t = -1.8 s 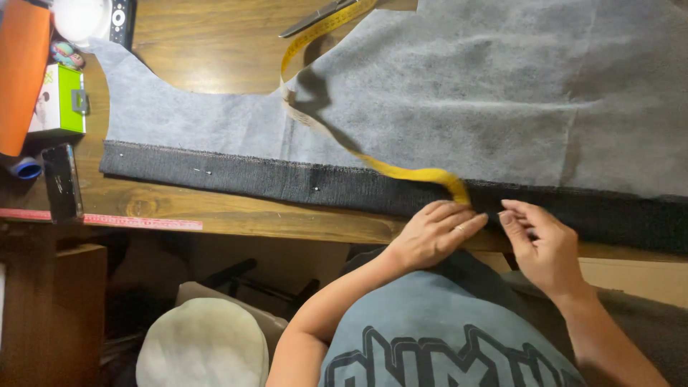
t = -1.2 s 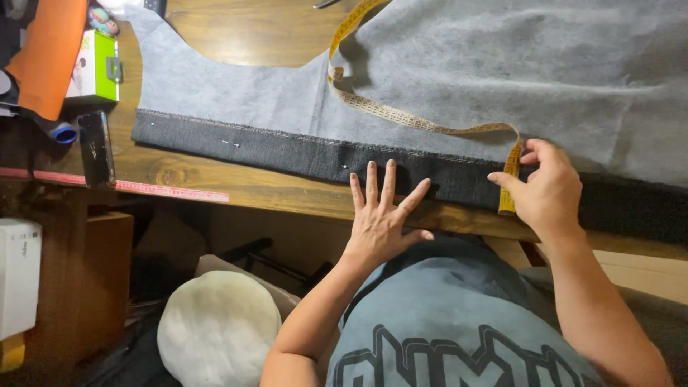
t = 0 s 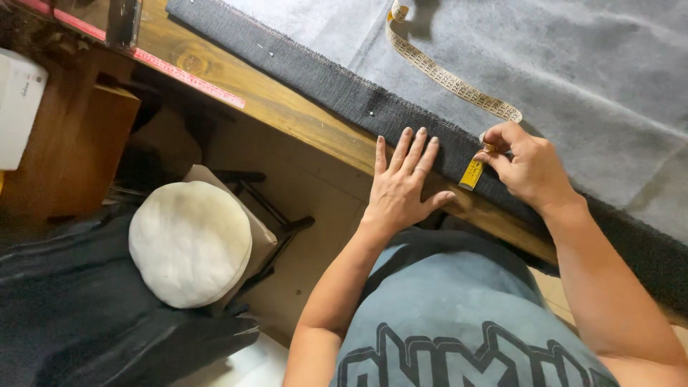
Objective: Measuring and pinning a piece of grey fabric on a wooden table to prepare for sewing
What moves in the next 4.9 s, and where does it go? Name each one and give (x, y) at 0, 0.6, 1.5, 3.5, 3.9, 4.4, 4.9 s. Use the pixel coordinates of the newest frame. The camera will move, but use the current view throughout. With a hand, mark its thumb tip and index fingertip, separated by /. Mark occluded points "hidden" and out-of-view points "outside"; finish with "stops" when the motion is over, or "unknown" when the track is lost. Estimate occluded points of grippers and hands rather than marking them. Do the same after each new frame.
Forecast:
left hand: (457, 197)/(444, 145) (467, 196)/(467, 183) (463, 195)/(468, 184) (467, 188)/(466, 186) (475, 194)/(476, 187) (480, 188)/(474, 190) (434, 121)/(430, 115)
right hand: (479, 158)/(488, 141) (479, 156)/(494, 137) (502, 130)/(520, 126) (549, 23)/(548, 48) (520, 180)/(523, 183) (521, 177)/(523, 184) (514, 179)/(522, 185)

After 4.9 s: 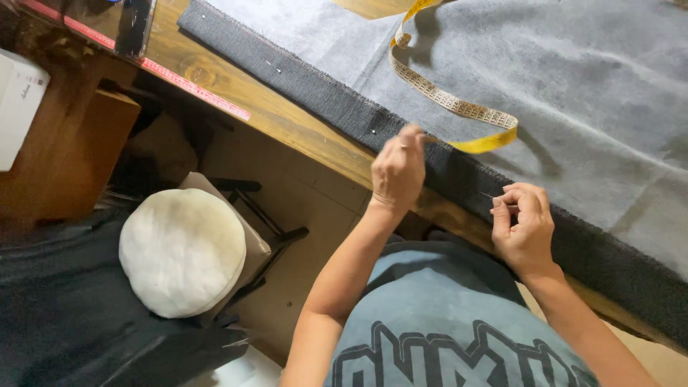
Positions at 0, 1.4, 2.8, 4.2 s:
yellow and white measuring tape: (412, 78) (404, 72) (404, 72) (378, 27)
grey fabric piece with dark folded edge: (511, 97) (511, 103) (542, 126) (531, 91)
white-headed sewing pin: (488, 196) (476, 192) (451, 163) (451, 163)
left hand: (426, 141)/(422, 134) (455, 195)/(467, 185) (497, 178)/(499, 161) (442, 116)/(439, 99)
right hand: (499, 196)/(506, 203) (481, 194)/(483, 193) outside (544, 180)/(548, 175)

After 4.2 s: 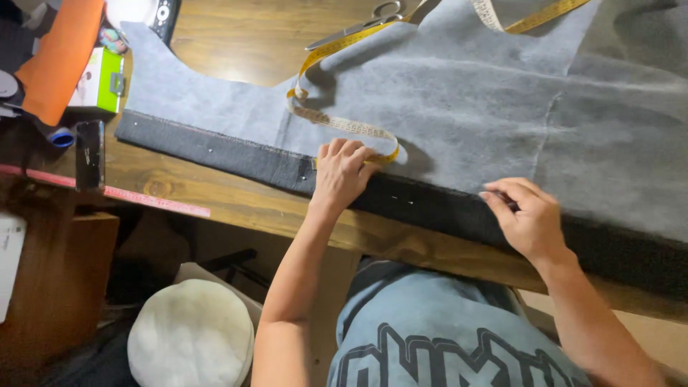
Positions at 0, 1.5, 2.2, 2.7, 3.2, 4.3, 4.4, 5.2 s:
yellow and white measuring tape: (301, 111) (427, 118) (427, 118) (426, 117) (425, 118) (394, 106) stops
left hand: (381, 164)/(374, 152) (506, 246)/(505, 245) (510, 244)/(508, 222) (513, 248)/(507, 236) (512, 243)/(509, 229) (502, 243)/(510, 218) (497, 239)/(509, 215) (496, 233)/(508, 210)
right hand: (487, 194)/(489, 189) (520, 183)/(538, 163) (520, 179)/(545, 161) (521, 182)/(546, 165) (522, 182)/(554, 162) outside outside outside

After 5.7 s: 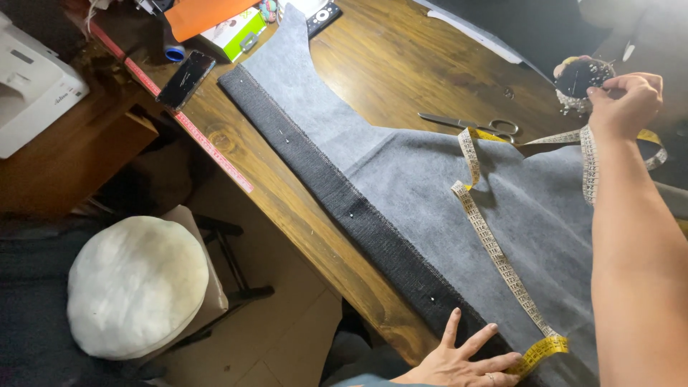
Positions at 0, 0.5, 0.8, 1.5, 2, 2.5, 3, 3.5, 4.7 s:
yellow and white measuring tape: (473, 213) (473, 215) (487, 234) (502, 264) stops
sewing pin: hidden hidden hidden outside outside outside outside (511, 386) (512, 385)
left hand: (494, 386)/(519, 375) outside/(519, 380) outside/(525, 382) (480, 382)/(502, 386) outside outside outside outside (492, 382)/(508, 374)
right hand: (591, 88)/(605, 82) (626, 87)/(643, 92) (569, 364)/(582, 371) outside outside outside outside outside (515, 383)/(521, 386)

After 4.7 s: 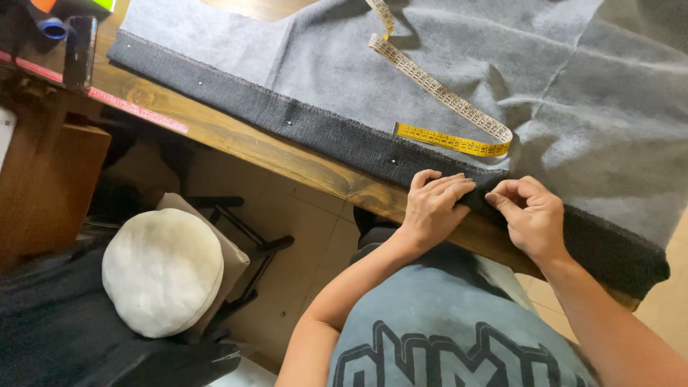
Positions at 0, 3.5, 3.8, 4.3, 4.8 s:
yellow and white measuring tape: (411, 69) (285, 120) (262, 114) (347, 157) (388, 165)
grey fabric piece with dark folded edge: (457, 86) (425, 103) stops
left hand: (467, 201)/(475, 185) (169, 64)/(132, 46) (171, 68)/(128, 46) (164, 64)/(126, 46) (162, 64)/(124, 46)
right hand: (488, 192)/(493, 193) (451, 180)/(459, 175) (404, 177)/(415, 159) (464, 219)/(472, 214) (544, 233)/(549, 243)

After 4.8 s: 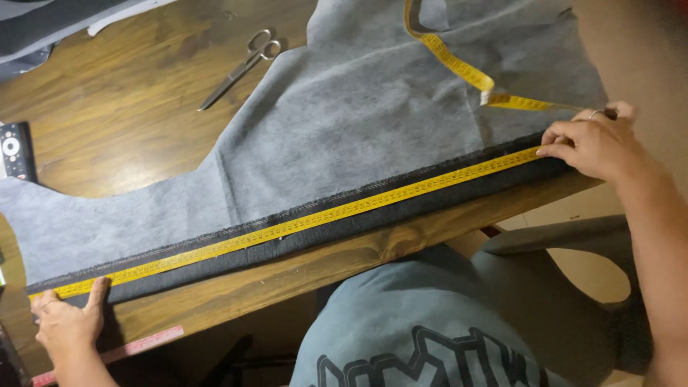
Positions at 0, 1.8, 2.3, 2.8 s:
yellow and white measuring tape: (392, 196) (429, 188) (417, 192) (413, 194)
left hand: (104, 279)/(47, 295) (119, 223)/(74, 229) unknown
right hand: (539, 150)/(547, 153) (606, 132)/(609, 130) (617, 130)/(642, 122) (621, 148)/(613, 127)

